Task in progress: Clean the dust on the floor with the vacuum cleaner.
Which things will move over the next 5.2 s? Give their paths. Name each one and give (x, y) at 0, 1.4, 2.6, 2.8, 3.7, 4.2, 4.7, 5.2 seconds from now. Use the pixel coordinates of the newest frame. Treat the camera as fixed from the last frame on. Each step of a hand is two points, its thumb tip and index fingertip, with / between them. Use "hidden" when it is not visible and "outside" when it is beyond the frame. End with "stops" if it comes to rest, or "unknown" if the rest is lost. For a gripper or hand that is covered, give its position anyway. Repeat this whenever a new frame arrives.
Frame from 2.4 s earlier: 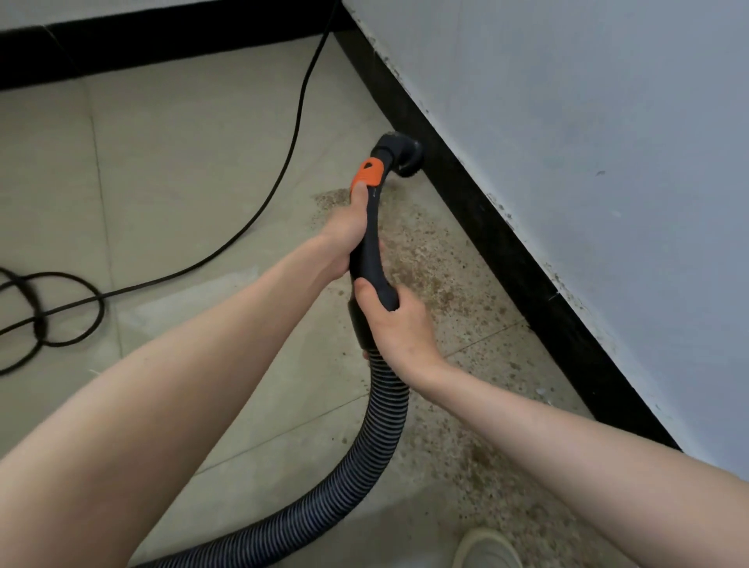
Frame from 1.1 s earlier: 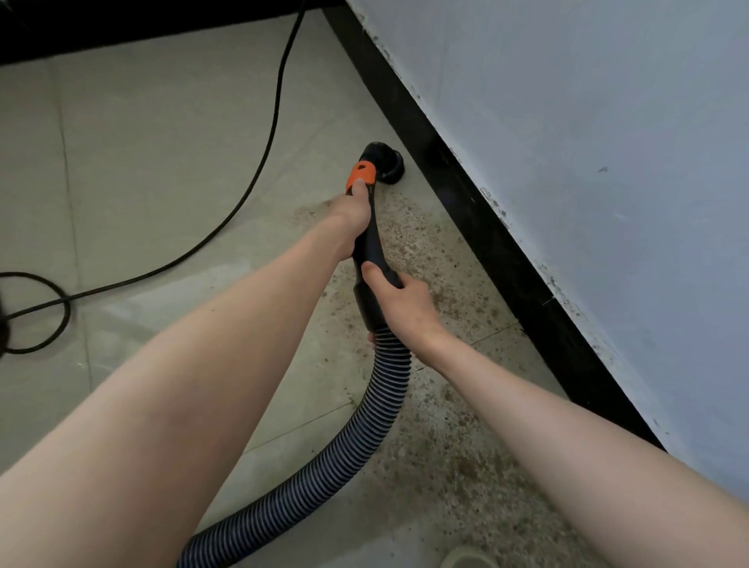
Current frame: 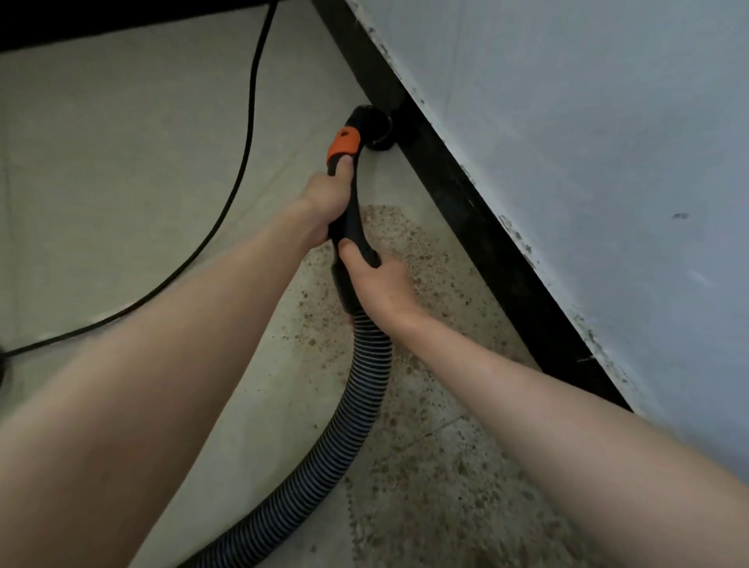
black and orange vacuum handle with brush nozzle and ribbed hose: (350, 223) (236, 398) (329, 305) (304, 354) outside (292, 465) (376, 407) (411, 393)
left hand: (348, 154)/(350, 190) (224, 304)/(240, 335) (322, 227)/(334, 264) (286, 265)/(298, 299) (141, 444)/(171, 470) (249, 365)/(257, 382) (358, 312)/(350, 333) (413, 300)/(401, 325)
right hand: (335, 238)/(341, 268) (218, 466)/(253, 496) (312, 347)/(333, 375) (290, 404)/(316, 436) outside (283, 520)/(313, 550) (368, 446)/(380, 473) (400, 438)/(405, 453)

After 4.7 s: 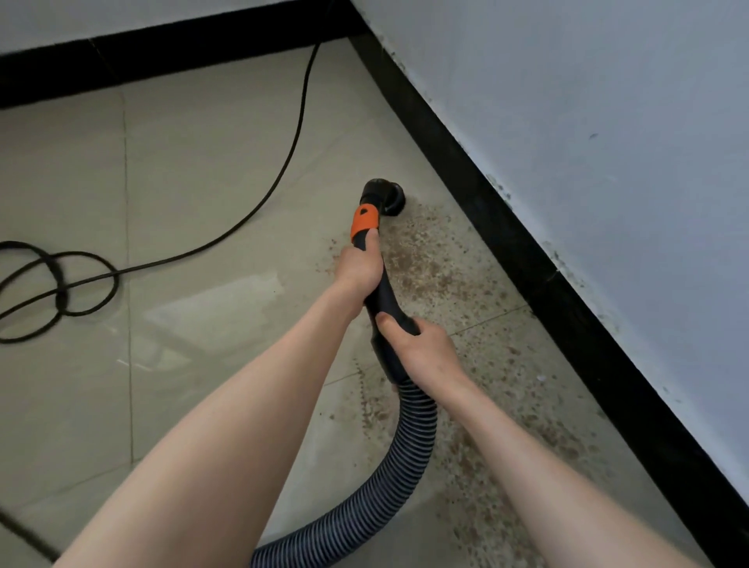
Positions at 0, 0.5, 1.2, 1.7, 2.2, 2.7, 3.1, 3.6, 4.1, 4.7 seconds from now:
black and orange vacuum handle with brush nozzle and ribbed hose: (383, 299) (410, 291) (247, 383) (283, 428) (229, 427) (324, 441) (345, 420) (346, 354) (409, 326) (378, 260)
left hand: (371, 229)/(367, 258) (413, 222)/(406, 253) (210, 309)/(233, 333) (239, 357)/(255, 376) (176, 366)/(199, 386) (279, 364)/(285, 384) (307, 342)/(313, 364) (318, 282)/(317, 307) (399, 252)/(394, 279) (374, 199)/(366, 225)
right hand: (375, 311)/(384, 340) (398, 305)/(403, 329) (240, 425)/(282, 436) (283, 472)/(312, 499) (226, 466)/(254, 484) (325, 482)/(351, 506) (345, 457)/(363, 486) (345, 375)/(358, 408) (408, 340)/(410, 375) (378, 269)/(382, 302)

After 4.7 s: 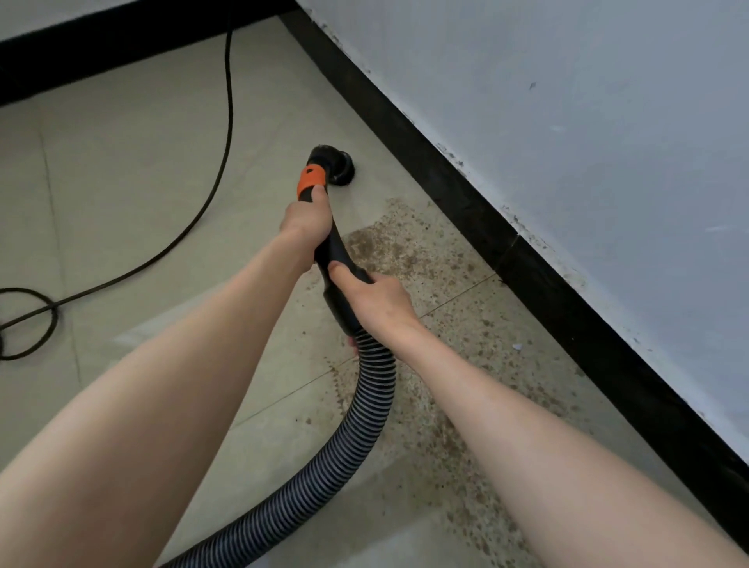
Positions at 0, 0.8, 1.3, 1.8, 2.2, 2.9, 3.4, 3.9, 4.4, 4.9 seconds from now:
black and orange vacuum handle with brush nozzle and ribbed hose: (331, 251) (392, 303) (375, 331) (293, 397) (367, 341) (407, 309) (313, 368) (355, 414) (424, 348) (358, 370)
left hand: (317, 185)/(316, 214) (390, 231)/(394, 267) (363, 239)/(368, 272) (258, 321)/(279, 341) (338, 266)/(349, 295) (396, 231)/(394, 265) (277, 289)/(292, 316) (311, 333)/(326, 354) (404, 266)/(406, 299) (328, 291)/(337, 317)
right hand: (328, 261)/(339, 295) (381, 327)/(395, 359) (365, 378)/(384, 411) (293, 444)/(331, 478) (369, 377)/(389, 409) (403, 329)/(412, 364) (312, 406)/(343, 438) (358, 461)/(386, 494) (421, 374)/(434, 411) (360, 406)/(386, 444)

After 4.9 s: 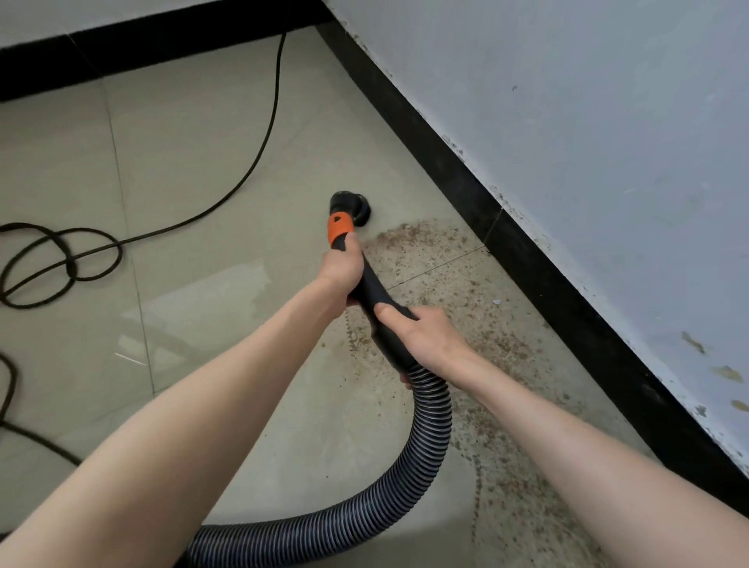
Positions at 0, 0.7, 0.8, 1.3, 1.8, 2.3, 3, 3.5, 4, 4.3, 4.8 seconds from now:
black and orange vacuum handle with brush nozzle and ribbed hose: (370, 290) (379, 339) (392, 331) (438, 299) (423, 224) (452, 282) (415, 375) (324, 415) (351, 377) (387, 348) (435, 311)
left hand: (351, 232)/(354, 259) (352, 276)/(353, 299) (367, 267)/(365, 292) (427, 234)/(426, 265) (419, 151)/(408, 184) (452, 203)/(445, 242) (389, 271)/(383, 306) (285, 345)/(298, 366) (319, 310)/(334, 343) (364, 280)/(372, 312) (424, 246)/(427, 281)
right hand: (371, 305)/(387, 338) (381, 360)/(398, 395) (396, 350)/(414, 386) (438, 311)/(449, 348) (422, 234)/(428, 275) (455, 303)/(467, 346) (422, 415)/(454, 467) (331, 448)/(355, 482) (360, 410)/(382, 437) (396, 371)/(417, 413) (442, 327)/(448, 370)

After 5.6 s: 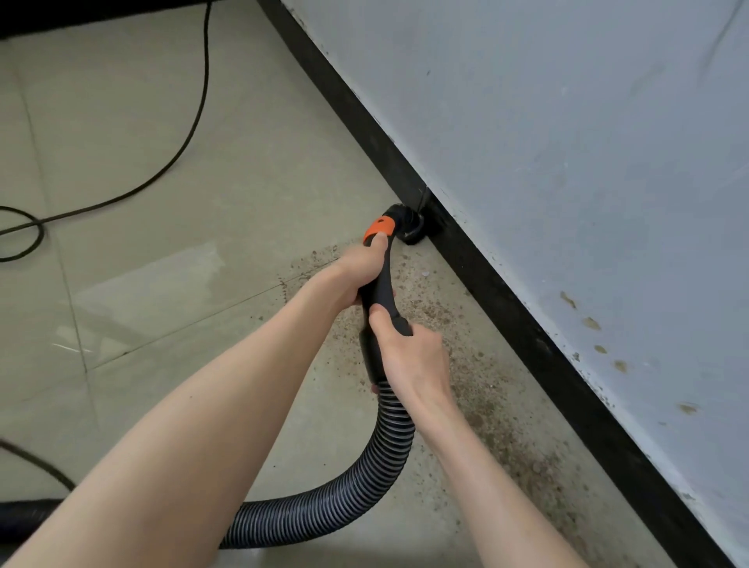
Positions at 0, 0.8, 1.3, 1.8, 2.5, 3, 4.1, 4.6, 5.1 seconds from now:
black and orange vacuum handle with brush nozzle and ribbed hose: (378, 293) (222, 410) (269, 393) (322, 356) (386, 295) (349, 321) (308, 411) (375, 354) (411, 332)
left hand: (383, 232)/(385, 269) (184, 337)/(204, 358) (235, 326)/(252, 354) (292, 290)/(302, 317) (374, 232)/(377, 264) (332, 251)/(336, 281) (274, 339)/(287, 367) (357, 285)/(360, 314) (408, 263)/(402, 293)
right hand: (373, 305)/(380, 346) (213, 453)/(251, 476) (262, 431)/(292, 453) (324, 381)/(345, 418) (384, 307)/(390, 350) (351, 340)/(373, 378) (316, 452)/(334, 468) (377, 376)/(397, 413) (408, 352)/(405, 385)

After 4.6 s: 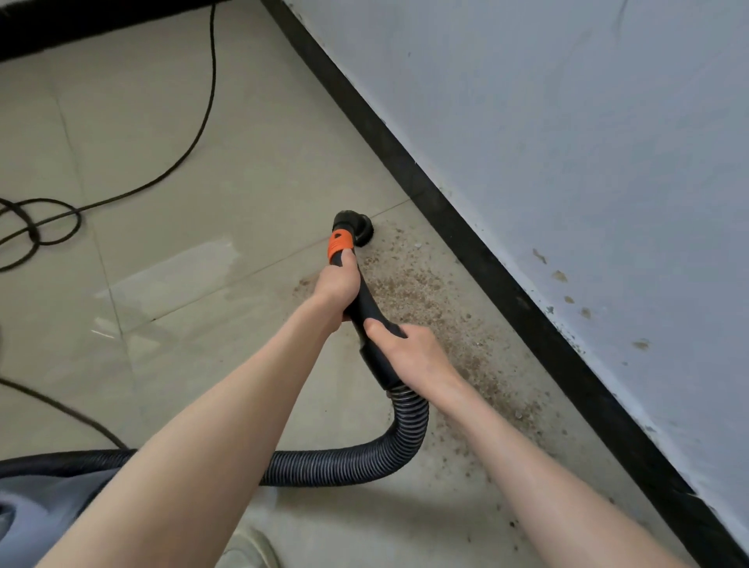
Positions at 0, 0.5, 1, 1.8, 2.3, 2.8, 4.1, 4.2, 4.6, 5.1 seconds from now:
black and orange vacuum handle with brush nozzle and ribbed hose: (363, 307) (395, 288) (366, 301) (295, 403) (330, 366) (362, 331) (383, 346) (366, 337) (378, 355) (401, 415)
left hand: (347, 249)/(352, 278) (392, 229)/(391, 259) (359, 234)/(357, 265) (263, 343)/(277, 361) (310, 303)/(321, 329) (354, 265)/(361, 297) (388, 273)/(382, 294) (369, 270)/(364, 290) (387, 290)/(380, 314) (421, 344)/(406, 359)
right hand: (360, 320)/(379, 352) (386, 298)/(388, 332) (364, 320)/(370, 354) (298, 432)/(331, 456) (326, 393)/(349, 424) (353, 350)/(366, 379) (379, 375)/(380, 399) (364, 364)/(368, 394) (372, 384)/(373, 407) (393, 442)/(390, 467)

